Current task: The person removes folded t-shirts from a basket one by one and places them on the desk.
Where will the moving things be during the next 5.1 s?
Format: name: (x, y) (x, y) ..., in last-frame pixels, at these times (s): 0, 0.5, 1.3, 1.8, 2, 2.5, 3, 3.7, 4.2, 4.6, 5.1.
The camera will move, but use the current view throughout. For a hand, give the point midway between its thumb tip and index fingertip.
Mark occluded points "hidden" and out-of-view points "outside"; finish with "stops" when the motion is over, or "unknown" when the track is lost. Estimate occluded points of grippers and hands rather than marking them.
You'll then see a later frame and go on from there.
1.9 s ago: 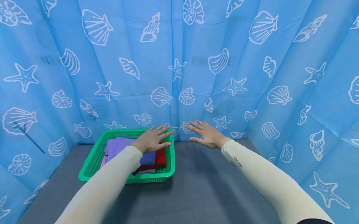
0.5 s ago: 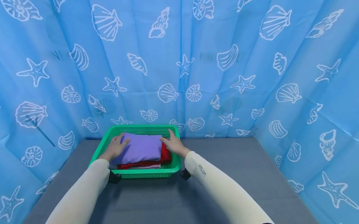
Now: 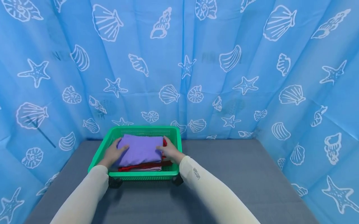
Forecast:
folded purple t-shirt: (140, 149) (140, 150) (139, 149) (139, 148) (140, 147) (143, 145) (152, 142) (172, 140) (180, 139) (187, 139) (194, 139)
left hand: (127, 142) (127, 144) (129, 143) (128, 142) (128, 140) (132, 138) (140, 135) (158, 134) (166, 134) (173, 133) (179, 132)
right hand: (163, 141) (161, 145) (159, 146) (159, 144) (160, 143) (164, 139) (173, 135) (191, 134) (199, 134) (206, 134) (213, 134)

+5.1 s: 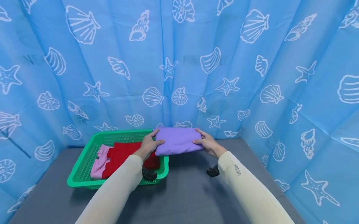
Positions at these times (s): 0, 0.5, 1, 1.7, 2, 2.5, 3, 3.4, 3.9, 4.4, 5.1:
folded purple t-shirt: (178, 141) (186, 139) (193, 140) (200, 146) (201, 149) (202, 151) stops
left hand: (164, 135) (171, 133) (178, 134) (185, 142) (186, 144) (190, 148) (191, 151) (193, 153) (191, 160) (193, 162) (165, 146)
right hand: (198, 135) (205, 134) (212, 135) (219, 142) (220, 144) (221, 147) (223, 148) (223, 149) (208, 152) (194, 151) (173, 139)

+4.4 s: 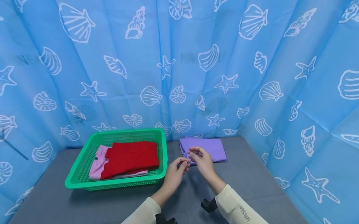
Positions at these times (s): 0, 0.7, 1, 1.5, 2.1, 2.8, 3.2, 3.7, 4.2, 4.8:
left hand: (193, 162) (164, 146) (147, 143) (127, 141) (117, 146) (118, 152) stops
right hand: (193, 151) (172, 139) (158, 138) (149, 143) (151, 145) (151, 149) (151, 149) (150, 149) (151, 147) (150, 145)

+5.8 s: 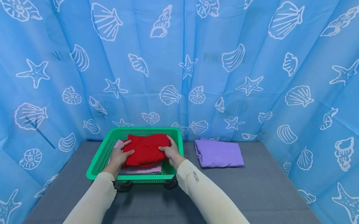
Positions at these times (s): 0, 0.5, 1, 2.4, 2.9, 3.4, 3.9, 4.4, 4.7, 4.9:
folded red t-shirt: (145, 149) (145, 149) (145, 149) (142, 150) (147, 150) (156, 152) (165, 155) (175, 157) (181, 160) (186, 162)
left hand: (135, 146) (134, 146) (133, 146) (127, 145) (133, 145) (141, 147) (148, 148) (156, 150) (163, 152) (168, 154)
right hand: (166, 141) (167, 140) (166, 140) (165, 140) (172, 142) (180, 146) (190, 149) (201, 152) (208, 155) (212, 157)

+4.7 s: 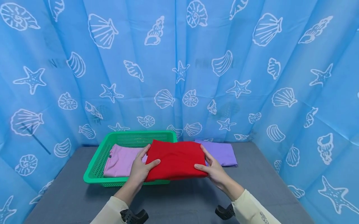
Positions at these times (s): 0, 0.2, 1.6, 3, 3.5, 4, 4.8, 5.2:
folded red t-shirt: (176, 160) (181, 162) (213, 170) (230, 180) (235, 181) (242, 183) (247, 182) (250, 181)
left hand: (158, 153) (163, 155) (195, 162) (213, 174) (219, 176) (225, 178) (231, 177) (234, 177)
right hand: (201, 155) (206, 156) (235, 164) (251, 174) (256, 175) (263, 174) (269, 171) (272, 171)

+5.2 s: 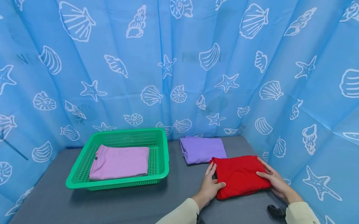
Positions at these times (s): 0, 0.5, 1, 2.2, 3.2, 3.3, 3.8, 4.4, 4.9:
left hand: (224, 172) (229, 172) (229, 174) (214, 175) (172, 161) (164, 157) (129, 151) (110, 150) (104, 151)
right hand: (261, 164) (264, 165) (266, 166) (247, 164) (206, 156) (200, 154) (167, 146) (147, 154) (148, 156)

